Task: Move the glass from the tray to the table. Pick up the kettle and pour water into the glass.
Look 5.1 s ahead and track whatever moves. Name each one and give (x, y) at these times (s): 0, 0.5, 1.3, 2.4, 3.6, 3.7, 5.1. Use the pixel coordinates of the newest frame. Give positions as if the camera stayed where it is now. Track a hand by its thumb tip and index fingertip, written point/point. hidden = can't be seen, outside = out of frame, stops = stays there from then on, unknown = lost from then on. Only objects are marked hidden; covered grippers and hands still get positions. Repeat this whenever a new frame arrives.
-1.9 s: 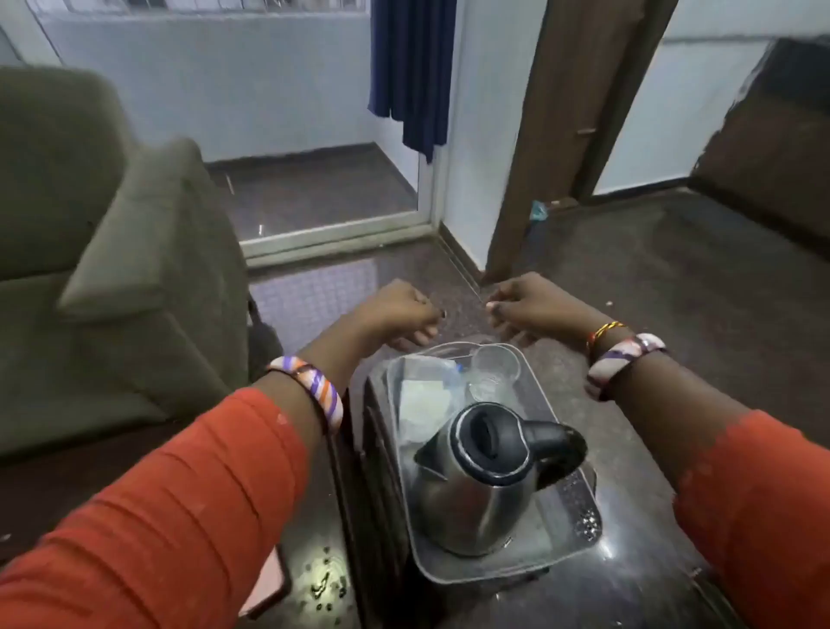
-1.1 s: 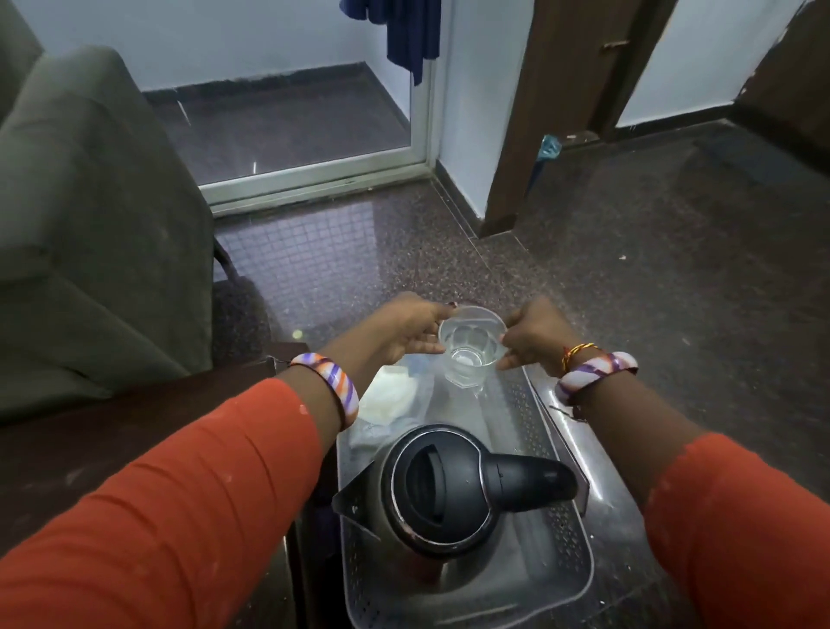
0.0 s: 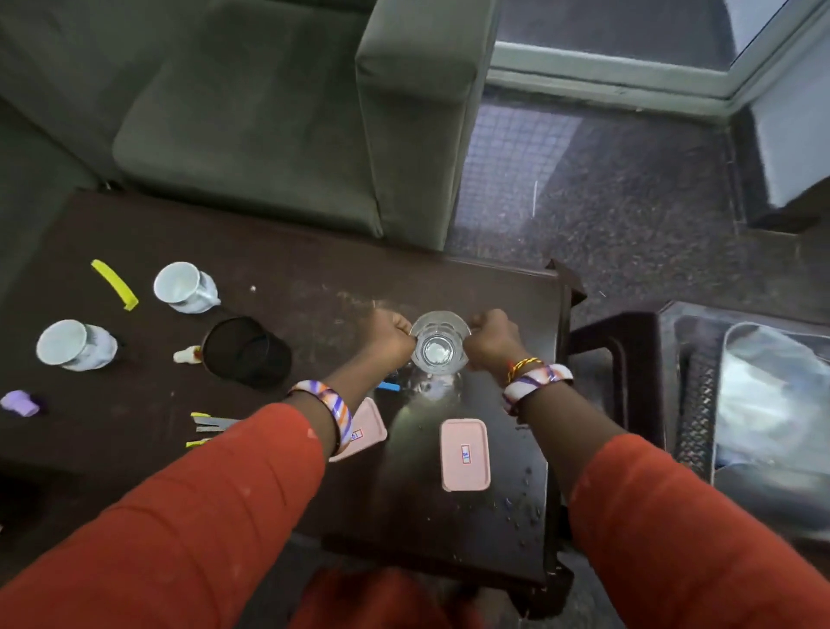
clear drinking glass: (440, 346) (446, 354) (457, 369) (457, 369) (436, 337) (436, 338) (428, 341)
steel electric kettle: outside outside outside outside (544, 358) (543, 359) (526, 358)
left hand: (407, 345)/(417, 342) (463, 347)/(478, 336) outside (580, 362)/(523, 282) (444, 369)/(427, 318) stops
right hand: (471, 343)/(464, 338) (494, 351)/(483, 333) outside outside (520, 331)/(577, 318) (515, 332)/(583, 320) (470, 313)/(513, 278)

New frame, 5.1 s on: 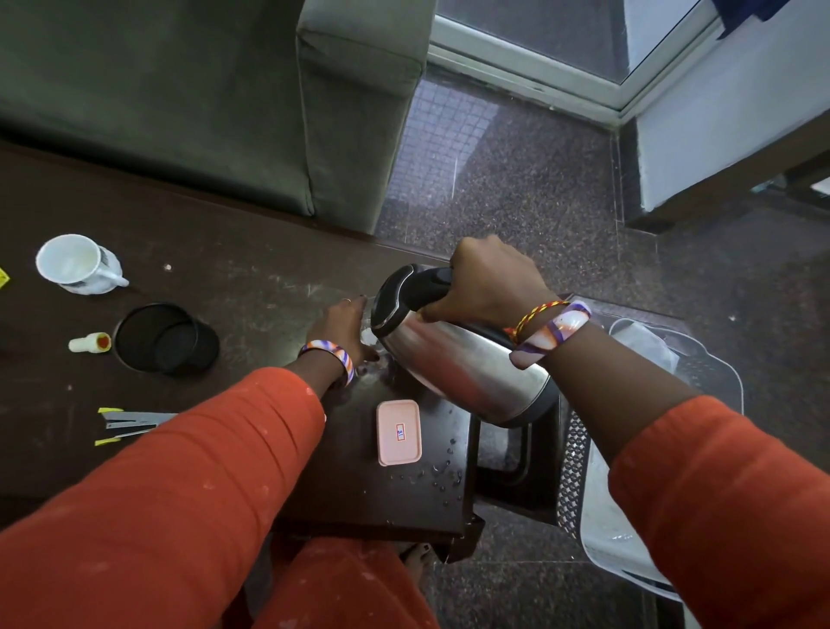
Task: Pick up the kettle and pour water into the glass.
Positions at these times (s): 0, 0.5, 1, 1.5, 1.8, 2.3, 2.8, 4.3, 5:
steel electric kettle: (460, 350) (467, 355) (467, 357) (467, 361) (468, 361) (471, 362) (470, 364) (763, 518) (668, 482)
left hand: (381, 361)/(369, 309) (378, 360)/(359, 300) (378, 361)/(360, 299) (378, 360)/(360, 300) (377, 361)/(360, 299) (376, 359)/(357, 299) (368, 350)/(348, 286) (643, 490)/(645, 447) (661, 546)/(653, 511)
right hand: (417, 313)/(457, 284) (416, 313)/(454, 283) (418, 310)/(459, 278) (418, 314)/(468, 282) (420, 315)/(469, 282) (421, 314)/(470, 283) (438, 320)/(495, 300) outside outside/(802, 531)

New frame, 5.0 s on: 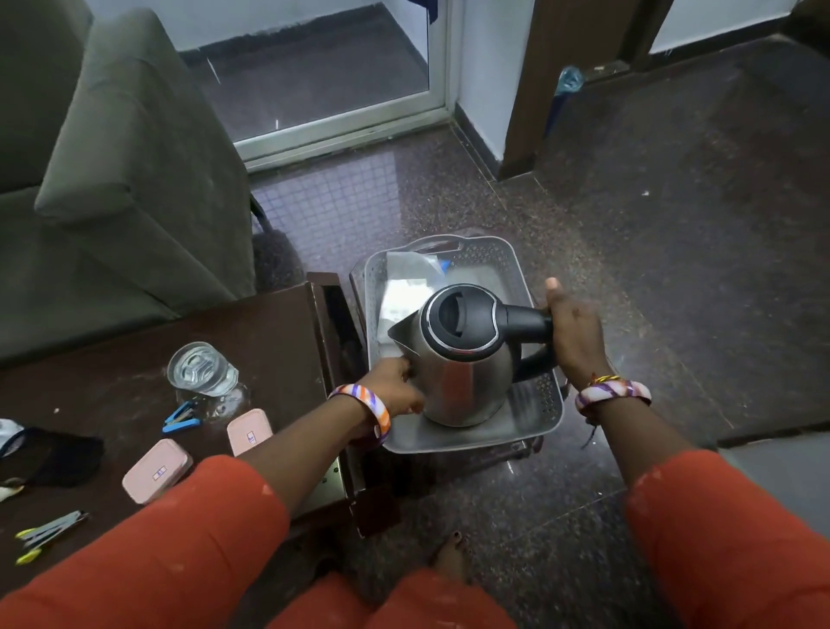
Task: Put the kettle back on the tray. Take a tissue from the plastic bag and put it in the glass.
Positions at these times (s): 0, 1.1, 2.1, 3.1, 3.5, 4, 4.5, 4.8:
clear drinking glass: (202, 371) (202, 371) (157, 374) (101, 428) (101, 431) (115, 428) stops
left hand: (415, 403)/(423, 381) (145, 427)/(143, 429) (119, 396)/(133, 378) (51, 446)/(72, 434) (57, 447)/(76, 439) (50, 413)/(65, 423) (264, 297)/(277, 304) (354, 272)/(368, 269)
right hand: (546, 278)/(542, 325) (164, 371)/(173, 351) (160, 365)/(160, 354) (92, 421)/(97, 407) (92, 421)/(99, 407) (101, 388)/(104, 390) (297, 297)/(301, 283) (376, 312)/(403, 301)

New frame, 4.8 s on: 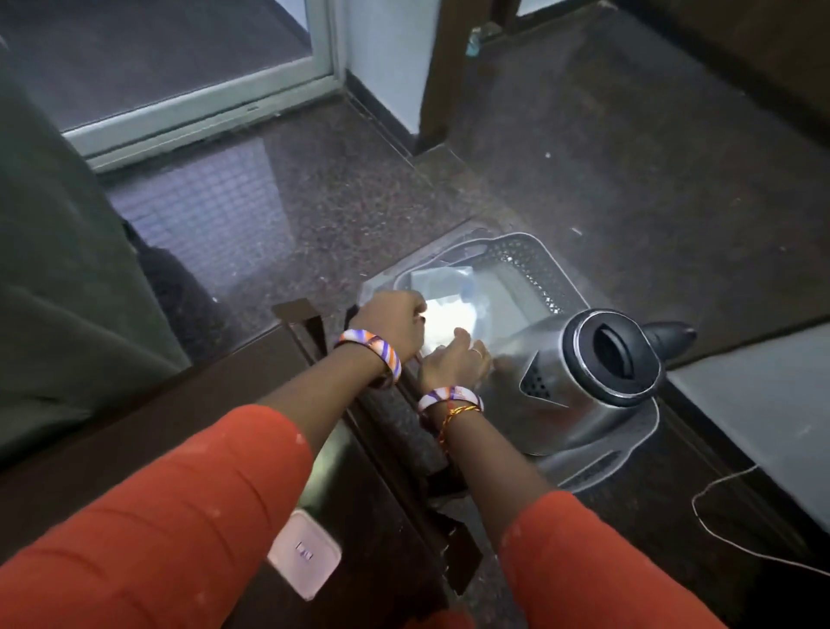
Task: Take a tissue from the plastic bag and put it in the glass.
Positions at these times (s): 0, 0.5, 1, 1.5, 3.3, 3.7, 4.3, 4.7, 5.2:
clear zip bag with blue seal: (445, 305) (441, 303) (316, 280) (107, 467) hidden hidden outside outside outside
white tissue: (446, 319) (438, 318) (325, 301) (115, 456) hidden hidden outside outside outside
left hand: (415, 314)/(421, 304) (414, 290)/(414, 276) (316, 289)/(324, 295) (90, 449)/(92, 440) unknown
right hand: (444, 353)/(461, 330) (451, 334)/(452, 315) (313, 364)/(305, 337) (124, 455)/(142, 417) unknown

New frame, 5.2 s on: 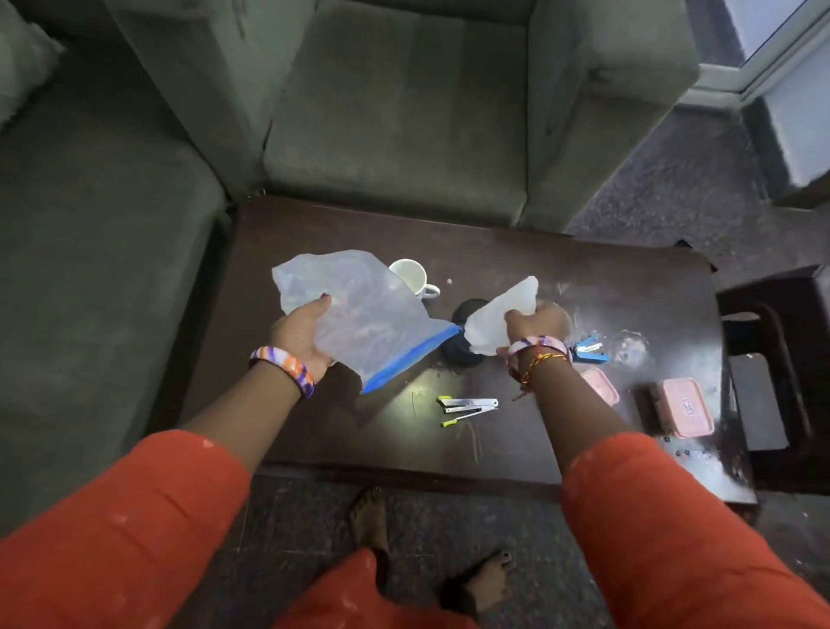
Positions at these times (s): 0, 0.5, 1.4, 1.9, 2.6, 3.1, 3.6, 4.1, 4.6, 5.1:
clear zip bag with blue seal: (363, 315) (372, 318) (454, 370) (622, 399) (708, 405) (788, 447) (731, 412) outside (789, 334) (681, 333)
white tissue: (499, 318) (482, 319) (492, 316) stops
left hand: (339, 300)/(337, 292) (343, 299)/(338, 290) (386, 359)/(400, 369) (560, 396)/(574, 395) (735, 488)/(746, 353) (828, 484)/outside (792, 457)/(711, 419) outside/(787, 314) (792, 318)/(776, 286) (636, 375)/(627, 357)
right hand: (516, 311)/(527, 308) (502, 326)/(508, 307) (502, 385)/(494, 366) (750, 390)/(754, 421) outside outside outside outside outside (719, 379)/(718, 366)

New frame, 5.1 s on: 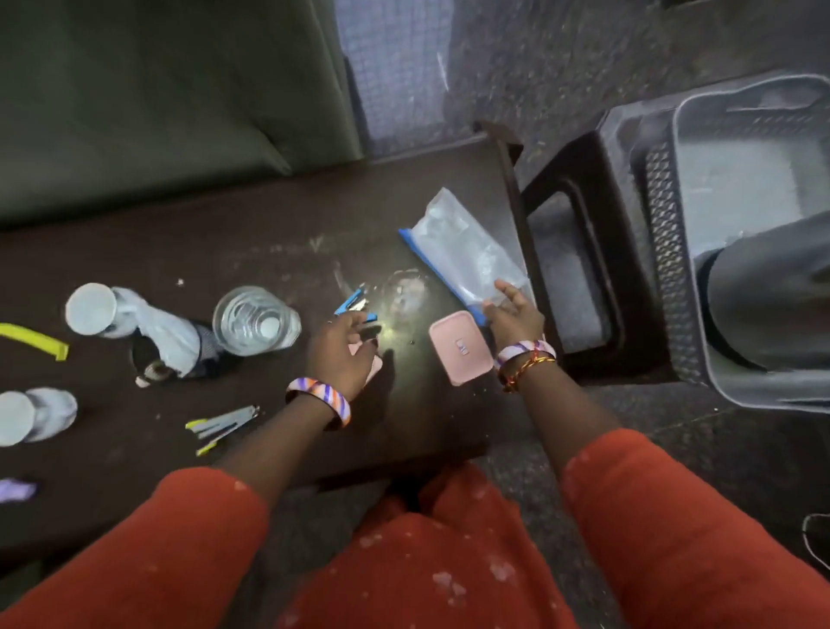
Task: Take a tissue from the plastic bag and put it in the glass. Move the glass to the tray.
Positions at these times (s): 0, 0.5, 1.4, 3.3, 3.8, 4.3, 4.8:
clear zip bag with blue seal: (464, 253) (471, 270) stops
white teacup: (104, 311) (104, 311) (104, 311) (767, 136) stops
white teacup: (34, 416) (34, 416) (34, 416) (785, 110) (721, 149) (714, 148) (705, 147)
left hand: (368, 342)/(366, 319) (323, 408)/(300, 380) outside (750, 142)/(814, 78) (707, 167)/(745, 104) (524, 138)/(523, 111) (334, 376)/(327, 354)
right hand: (488, 306)/(496, 285) (438, 360)/(449, 329) (27, 393)/(1, 351) (827, 116)/(822, 117) unknown

